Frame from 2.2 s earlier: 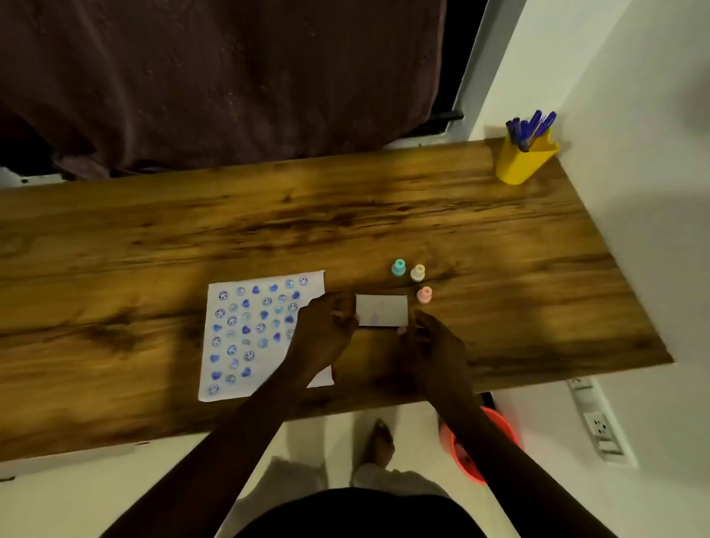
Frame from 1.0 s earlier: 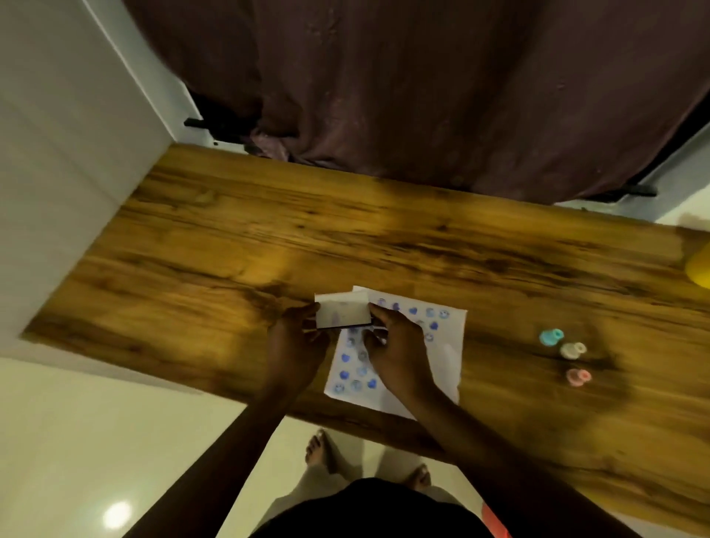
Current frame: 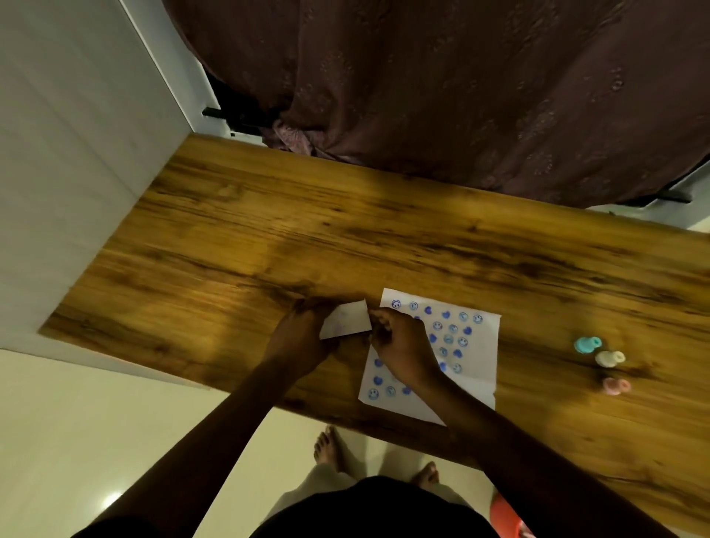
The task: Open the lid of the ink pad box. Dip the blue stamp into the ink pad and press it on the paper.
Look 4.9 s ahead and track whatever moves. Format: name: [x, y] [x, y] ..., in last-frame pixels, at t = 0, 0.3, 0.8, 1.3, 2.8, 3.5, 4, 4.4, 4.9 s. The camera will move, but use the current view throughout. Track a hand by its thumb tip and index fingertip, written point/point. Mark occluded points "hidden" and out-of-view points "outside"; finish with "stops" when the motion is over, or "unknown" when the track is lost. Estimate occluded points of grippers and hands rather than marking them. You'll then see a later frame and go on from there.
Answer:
ink pad box with white lid: [346, 319] [344, 320] [341, 319] [345, 311] [334, 319] stops
left hand: [341, 337]/[336, 300] [341, 339]/[333, 303] [347, 335]/[331, 304] [351, 331]/[324, 299] [308, 299]/[309, 312] [288, 305]/[298, 302] [283, 303]/[296, 295] [355, 306]/[360, 294] [485, 340]/[488, 327]
right hand: [374, 330]/[371, 309] [371, 330]/[367, 309] [361, 324]/[366, 303] [352, 304]/[355, 291] [369, 323]/[366, 318] [366, 325]/[366, 325] [366, 327]/[370, 324] [457, 338]/[457, 333] [598, 358]/[598, 329]

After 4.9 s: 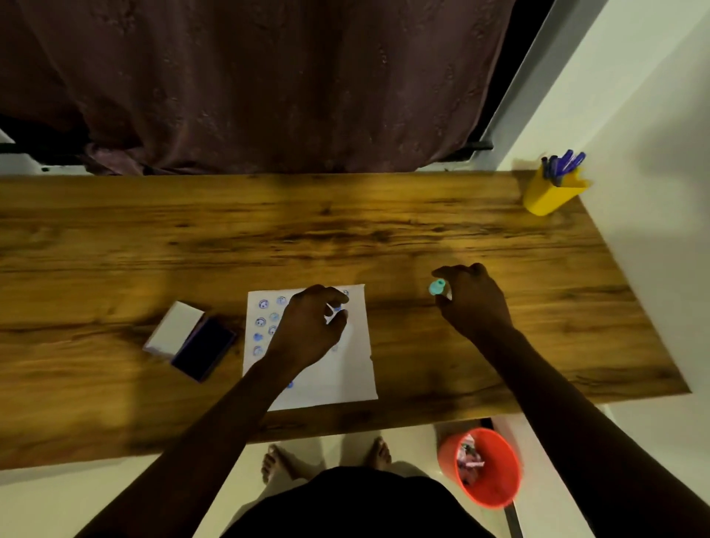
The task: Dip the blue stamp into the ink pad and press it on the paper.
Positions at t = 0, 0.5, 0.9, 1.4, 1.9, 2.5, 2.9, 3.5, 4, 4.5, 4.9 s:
blue stamp: [437, 287] [429, 286] [318, 296] [240, 332] [208, 342] [199, 349] [198, 349] [287, 326] [307, 364] [308, 367] [315, 349]
blue stamp cap: hidden hidden hidden hidden [148, 358] [152, 355] [156, 348] [214, 340] [244, 342] [249, 344] [264, 342]
left hand: [344, 311]/[344, 298] [339, 311]/[339, 297] [310, 312]/[302, 285] [236, 347]/[228, 326] [152, 368]/[152, 359] [154, 363]/[149, 352] [161, 356]/[153, 344] [216, 349]/[211, 341] [249, 353]/[241, 345] [254, 356]/[247, 346] [265, 354]/[261, 340]
right hand: [440, 296]/[436, 271] [434, 287]/[428, 275] [326, 293]/[323, 282] [241, 328]/[239, 321] [203, 345]/[205, 333] [197, 350]/[190, 339] [200, 350]/[191, 338] [287, 333]/[285, 318] [300, 371]/[301, 352] [302, 371]/[304, 353] [310, 358]/[312, 347]

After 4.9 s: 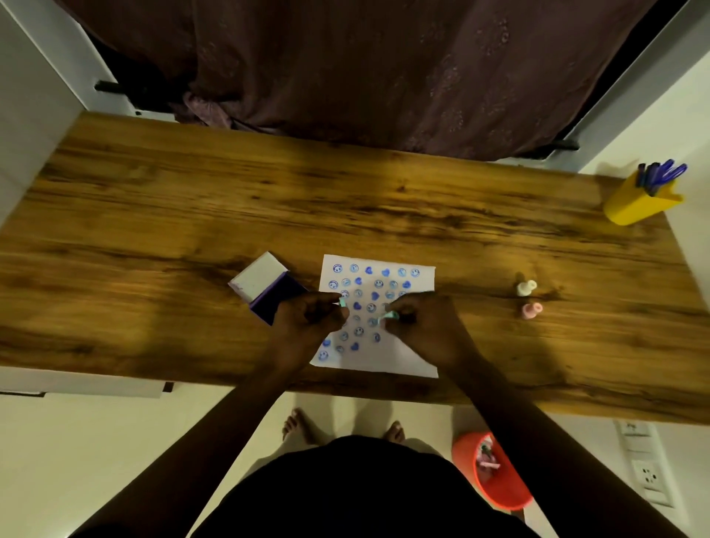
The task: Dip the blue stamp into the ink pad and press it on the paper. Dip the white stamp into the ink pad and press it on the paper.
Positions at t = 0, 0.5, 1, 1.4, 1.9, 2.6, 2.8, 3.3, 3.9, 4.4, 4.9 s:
blue stamp: [389, 316] [408, 307] [416, 308] [428, 312] [495, 327] stops
white stamp: [526, 287] [526, 287] [526, 287] [526, 287] [526, 287] [527, 287] [509, 274] [409, 281] [334, 296] [293, 291] [287, 292]
blue stamp cap: [342, 302] [385, 307] [404, 306] hidden hidden hidden hidden hidden hidden hidden hidden
left hand: [343, 313]/[338, 300] [378, 320]/[381, 300] [398, 319]/[405, 295] [416, 328]/[422, 303] [427, 313]/[428, 300] [426, 308]/[429, 295] [421, 299]/[424, 286] [398, 290]/[398, 272] [321, 303]/[327, 294] [229, 312]/[238, 307] [220, 312]/[230, 309]
right hand: [385, 324]/[386, 314] [411, 316]/[409, 297] [420, 315]/[418, 296] [436, 316]/[431, 306] [497, 329]/[494, 322] [533, 290]/[528, 292] [514, 275]/[512, 279] [419, 285]/[415, 272] [337, 302]/[329, 286] [291, 293]/[286, 282] [284, 295]/[278, 283]

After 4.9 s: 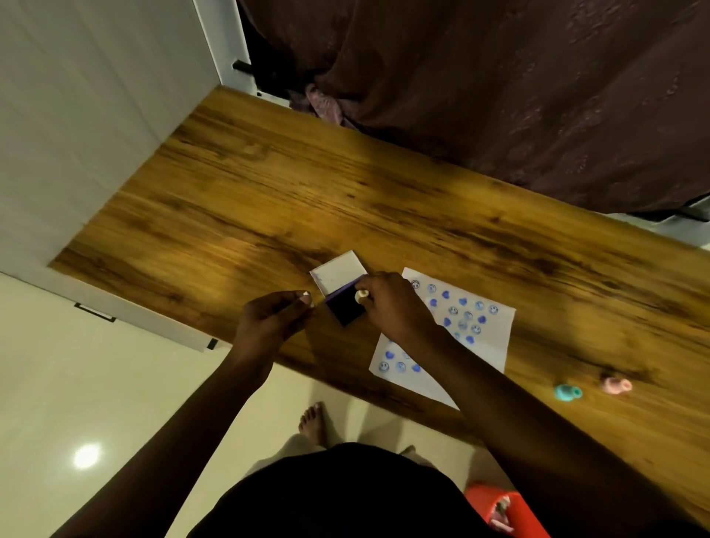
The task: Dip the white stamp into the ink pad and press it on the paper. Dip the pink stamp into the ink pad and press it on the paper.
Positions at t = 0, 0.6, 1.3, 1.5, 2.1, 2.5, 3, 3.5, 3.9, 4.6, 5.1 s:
white stamp: [362, 295] [379, 288] [465, 367] [459, 366] [459, 364] [495, 345] [505, 353] [532, 368] [582, 354] [574, 367] [574, 367]
white stamp cap: [306, 297] [335, 295] [414, 317] [415, 315] [418, 314] [445, 330] [491, 350] hidden hidden hidden hidden
left hand: [305, 300]/[312, 298] [334, 300]/[337, 294] [415, 322]/[414, 314] [416, 321]/[413, 314] [417, 320]/[416, 316] [446, 333]/[444, 325] [485, 347]/[488, 343] [520, 358]/[526, 353] [539, 351]/[548, 348] [530, 349]/[532, 345] [536, 355]/[543, 350]
right hand: [362, 298]/[358, 284] [376, 291]/[381, 279] [461, 372]/[462, 353] [456, 369]/[457, 350] [458, 360]/[457, 346] [498, 346]/[499, 335] [509, 362]/[513, 341] [535, 372]/[538, 355] [587, 363]/[594, 344] [600, 381]/[586, 357] [620, 385]/[614, 374]

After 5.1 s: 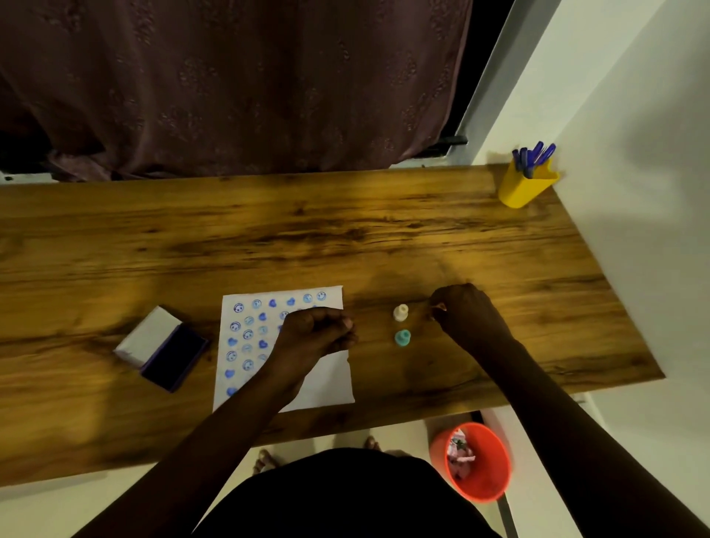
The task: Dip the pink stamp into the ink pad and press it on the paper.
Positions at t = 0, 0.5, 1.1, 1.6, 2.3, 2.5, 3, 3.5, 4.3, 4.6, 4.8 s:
pink stamp: [439, 306] [349, 311] [274, 318] [181, 347] [171, 353] [170, 353] [254, 328] [312, 361] [313, 361] [315, 339] [312, 332]
pink stamp cap: hidden hidden [249, 340] [119, 367] [107, 371] [107, 368] [179, 355] [238, 349] [244, 346] [257, 342] [274, 343]
left hand: [345, 324]/[351, 316] [337, 314]/[341, 293] [240, 338]/[252, 333] [113, 369]/[122, 360] [95, 376]/[115, 364] [97, 373]/[113, 362] [177, 358]/[177, 344] [235, 352]/[242, 344] [243, 350]/[247, 338] [255, 343]/[257, 333] [270, 336]/[268, 324]
right hand: [435, 309]/[431, 302] [353, 311]/[351, 300] [276, 324]/[269, 310] [178, 345]/[177, 338] [175, 352]/[170, 346] [173, 351]/[166, 344] [248, 332]/[255, 316] [312, 363]/[314, 356] [308, 358]/[314, 353] [310, 340]/[322, 332] [312, 335]/[319, 321]

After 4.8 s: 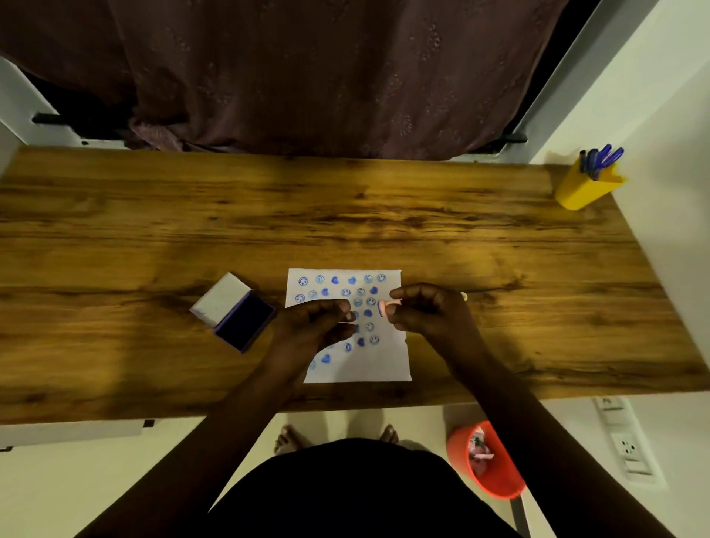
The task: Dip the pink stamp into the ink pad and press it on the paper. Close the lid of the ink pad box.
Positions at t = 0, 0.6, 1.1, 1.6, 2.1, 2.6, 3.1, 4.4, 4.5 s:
pink stamp: [387, 307] [399, 307] [404, 308] [402, 313] [400, 312] [488, 302] [483, 320] hidden hidden
pink stamp cap: [349, 315] [386, 311] hidden hidden hidden hidden hidden hidden hidden
left hand: [347, 307]/[343, 296] [386, 298]/[390, 304] [391, 300]/[395, 303] [390, 300]/[396, 306] [394, 299]/[399, 304] [366, 293]/[376, 298] [364, 302]/[370, 305] [204, 337]/[184, 321] [197, 329]/[187, 319]
right hand: [388, 310]/[392, 298] [400, 309]/[401, 297] [406, 313]/[406, 300] [405, 315]/[405, 303] [410, 308]/[405, 305] [486, 301]/[490, 299] [483, 323]/[480, 321] [249, 276]/[256, 277] [244, 278]/[251, 279]

